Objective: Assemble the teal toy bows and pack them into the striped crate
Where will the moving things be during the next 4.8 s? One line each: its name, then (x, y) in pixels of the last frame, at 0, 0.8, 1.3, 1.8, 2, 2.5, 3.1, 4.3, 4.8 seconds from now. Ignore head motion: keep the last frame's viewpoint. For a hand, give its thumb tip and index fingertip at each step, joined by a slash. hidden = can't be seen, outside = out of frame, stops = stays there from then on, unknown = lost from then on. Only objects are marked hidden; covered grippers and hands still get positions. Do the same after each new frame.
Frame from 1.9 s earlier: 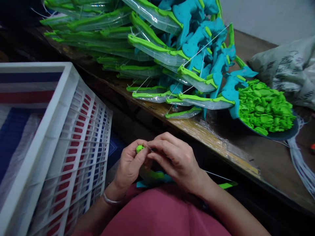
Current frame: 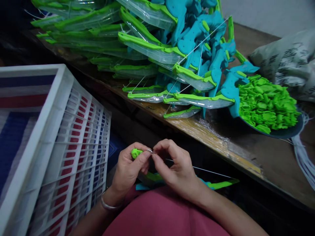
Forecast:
teal and green toy bow: (160, 180) (168, 180) (171, 181) (171, 181) (171, 181) (167, 181) (167, 182) (167, 183) (171, 184)
white bowstring: (198, 168) (200, 169) (202, 176) (204, 177) (206, 178) (201, 173) (206, 178) (216, 183) (218, 184)
left hand: (149, 150)/(149, 153) (147, 153)/(149, 154) (152, 156)/(151, 158) (151, 157)/(151, 160) (150, 158)/(151, 161) (148, 155)/(150, 160) (146, 159)/(147, 167) (148, 161)/(152, 167) (149, 161)/(151, 168)
right hand: (154, 155)/(154, 155) (150, 155)/(154, 155) (151, 154)/(155, 156) (155, 155)/(155, 161) (154, 155)/(151, 155) (158, 154)/(156, 159) (149, 164)/(149, 164) (159, 158)/(156, 158) (162, 159)/(159, 159)

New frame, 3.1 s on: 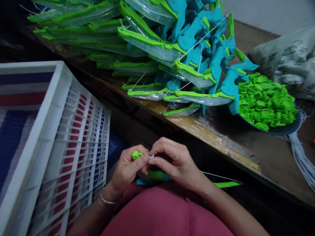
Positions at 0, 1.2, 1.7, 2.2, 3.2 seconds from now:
teal and green toy bow: (167, 178) (167, 179) (171, 180) (174, 182) (187, 195)
white bowstring: (205, 173) (215, 178) (217, 179) (225, 185) (236, 205)
left hand: (146, 155)/(147, 164) (148, 158)/(152, 163) (149, 157)/(152, 164) (148, 158)/(151, 165) (153, 156)/(151, 162)
right hand: (150, 160)/(150, 160) (159, 154)/(156, 154) (162, 155)/(159, 155) (167, 157)/(164, 161) (169, 161)/(167, 166)

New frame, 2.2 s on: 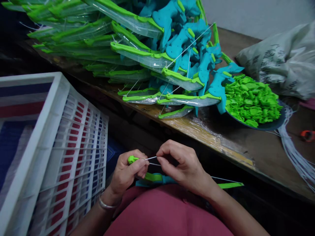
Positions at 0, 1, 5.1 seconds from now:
teal and green toy bow: (168, 180) (181, 191) hidden
white bowstring: (214, 178) (227, 197) hidden
right hand: (161, 156)/(159, 160) (163, 159)/(162, 164) (251, 108)/(242, 107)

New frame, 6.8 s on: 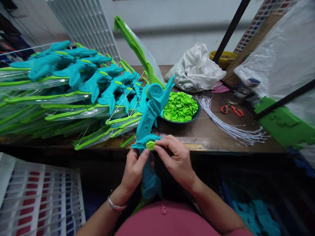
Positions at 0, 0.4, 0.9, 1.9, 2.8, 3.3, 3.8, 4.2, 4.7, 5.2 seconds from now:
teal and green toy bow: (146, 144) (145, 145) (147, 151) (123, 135) (129, 147) (142, 146) (148, 148) (151, 150) (156, 155) (160, 164)
small green plastic cap: (151, 145) (150, 145) (153, 152) hidden hidden hidden hidden hidden hidden hidden
small green plastic cap: hidden hidden hidden hidden hidden (145, 148) (152, 151) (154, 153) (160, 163) (157, 165)
left hand: (149, 149)/(151, 152) (152, 149)/(151, 156) (153, 154)/(154, 160) (121, 132)/(133, 125) (135, 145)/(148, 148) (148, 143)/(146, 163) (153, 146)/(153, 167) (157, 146)/(156, 167) (159, 146)/(163, 161) (165, 158)/(165, 164)
right hand: (156, 146)/(154, 146) (156, 147)/(153, 147) (153, 153)/(153, 145) (168, 108)/(166, 109) (170, 114)/(171, 113) (149, 161)/(142, 154) (156, 158)/(152, 155) (158, 161)/(153, 159) (165, 164)/(163, 162) (164, 180)/(160, 170)

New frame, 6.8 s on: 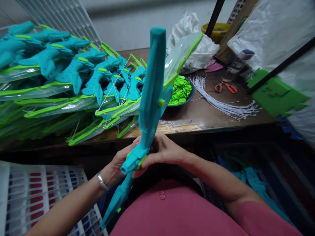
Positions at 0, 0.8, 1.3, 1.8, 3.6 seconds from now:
teal and green toy bow: (135, 159) (152, 152) (156, 172) (146, 176) (152, 176)
small green plastic cap: (142, 161) (148, 155) (158, 174) (147, 177) (152, 177)
left hand: (142, 144)/(147, 140) (153, 145)/(154, 139) (156, 175)/(153, 163) (146, 184)/(146, 182) (150, 185)/(152, 185)
right hand: (140, 169)/(136, 149) (187, 131)/(186, 128) (226, 114)/(229, 116) (232, 119)/(232, 120) unknown

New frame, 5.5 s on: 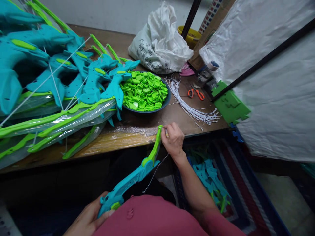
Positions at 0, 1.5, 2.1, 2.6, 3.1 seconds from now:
teal and green toy bow: (112, 202) outside outside hidden hidden
white bowstring: (157, 169) outside hidden hidden hidden
right hand: (164, 128)/(163, 128) (49, 229)/outside unknown

